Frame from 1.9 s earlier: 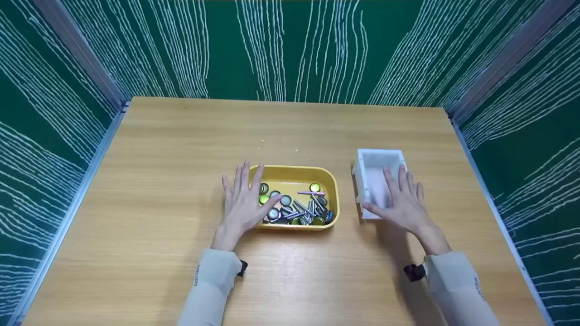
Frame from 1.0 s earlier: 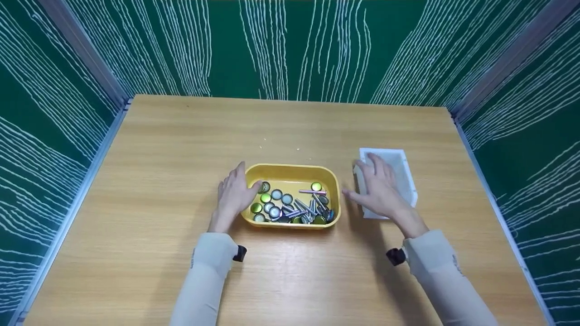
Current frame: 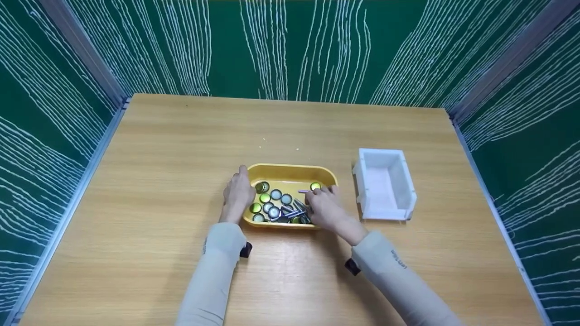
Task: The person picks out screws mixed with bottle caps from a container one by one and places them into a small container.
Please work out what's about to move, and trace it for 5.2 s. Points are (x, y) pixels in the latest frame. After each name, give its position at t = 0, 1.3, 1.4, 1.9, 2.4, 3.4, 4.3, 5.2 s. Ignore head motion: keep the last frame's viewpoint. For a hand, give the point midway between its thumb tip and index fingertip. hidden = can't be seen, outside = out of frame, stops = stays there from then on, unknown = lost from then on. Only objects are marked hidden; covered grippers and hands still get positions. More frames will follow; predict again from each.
silver screw: hidden hidden hidden (297, 192) (330, 169) (372, 167) hidden hidden
right hand: (322, 206) (319, 205) (321, 205) (317, 196) (346, 175) (392, 176) (386, 188) (386, 165)

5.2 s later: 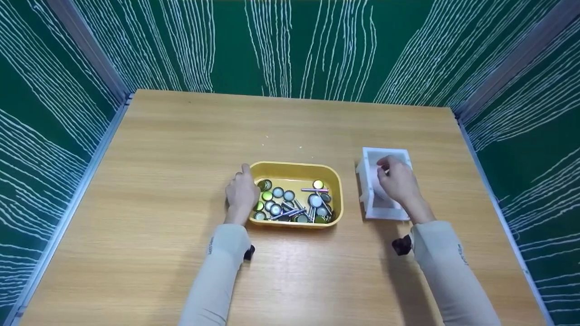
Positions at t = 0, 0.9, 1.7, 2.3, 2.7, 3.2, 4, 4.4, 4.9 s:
silver screw: hidden hidden hidden (299, 188) (296, 190) (294, 191) (329, 167) (352, 160) (369, 158)
right hand: (390, 165) (315, 191) (307, 209) (309, 198) (307, 196) (307, 196) (341, 174) (363, 166) (384, 164)

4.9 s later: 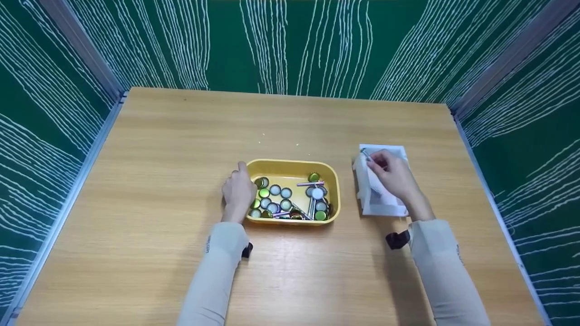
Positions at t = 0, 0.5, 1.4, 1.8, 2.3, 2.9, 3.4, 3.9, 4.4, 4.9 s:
silver screw: (366, 155) (374, 167) (371, 188) (373, 189) stops
long silver screw: (300, 209) (300, 209) (300, 209) (300, 209) (300, 209) (300, 209) (296, 204) (293, 199) stops
right hand: (380, 160) (389, 172) (383, 182) (383, 178) (382, 150) (314, 183) (318, 212) (314, 205) (309, 199) (309, 200)

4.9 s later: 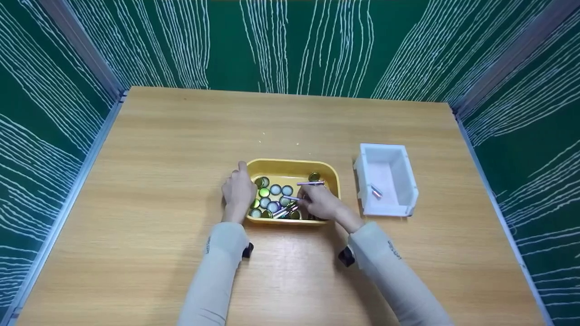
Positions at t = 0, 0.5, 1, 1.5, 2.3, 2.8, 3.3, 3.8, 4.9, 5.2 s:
long silver screw: (292, 197) (298, 185) (323, 167) (355, 152) (374, 161) (375, 175) (376, 176) stops
right hand: (310, 200) (315, 188) (339, 171) (369, 156) (392, 165) (389, 177) (390, 182) (390, 174) (305, 195) (298, 204)

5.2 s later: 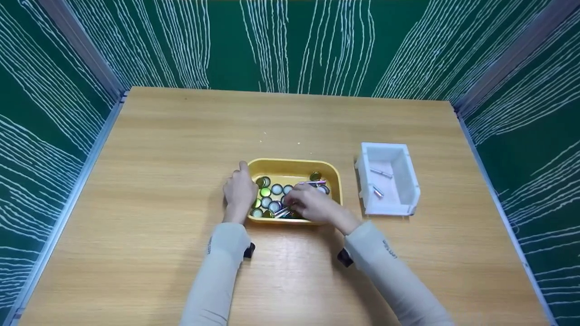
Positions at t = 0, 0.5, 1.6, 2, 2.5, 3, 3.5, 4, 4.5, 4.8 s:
long silver screw: (284, 210) (283, 210) (289, 206) (290, 202) (285, 190) (288, 188) (297, 179) (333, 157) (363, 151) (376, 153)
right hand: (299, 203) (303, 201) (309, 204) (310, 199) (302, 196) (303, 193) (311, 185) (344, 166) (373, 158) (387, 158)

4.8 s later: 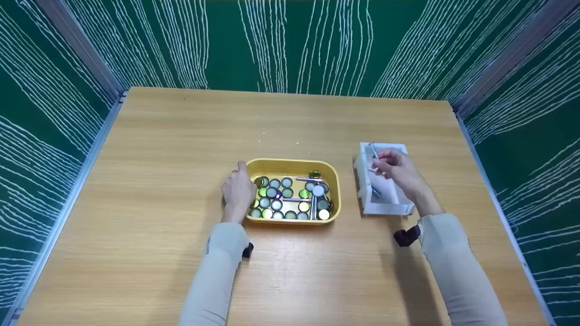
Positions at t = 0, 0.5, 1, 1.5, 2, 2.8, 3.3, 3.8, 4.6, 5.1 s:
long silver screw: (374, 152) (378, 162) (373, 174) (375, 181) (376, 187) stops
long silver screw: (296, 199) (296, 199) (296, 199) (296, 199) (296, 199) (296, 199) (296, 199) (293, 202) (292, 197) (291, 186)
right hand: (385, 158) (391, 168) (385, 176) (386, 179) (389, 165) (331, 173) (313, 197) (312, 204) (310, 198) (309, 191)

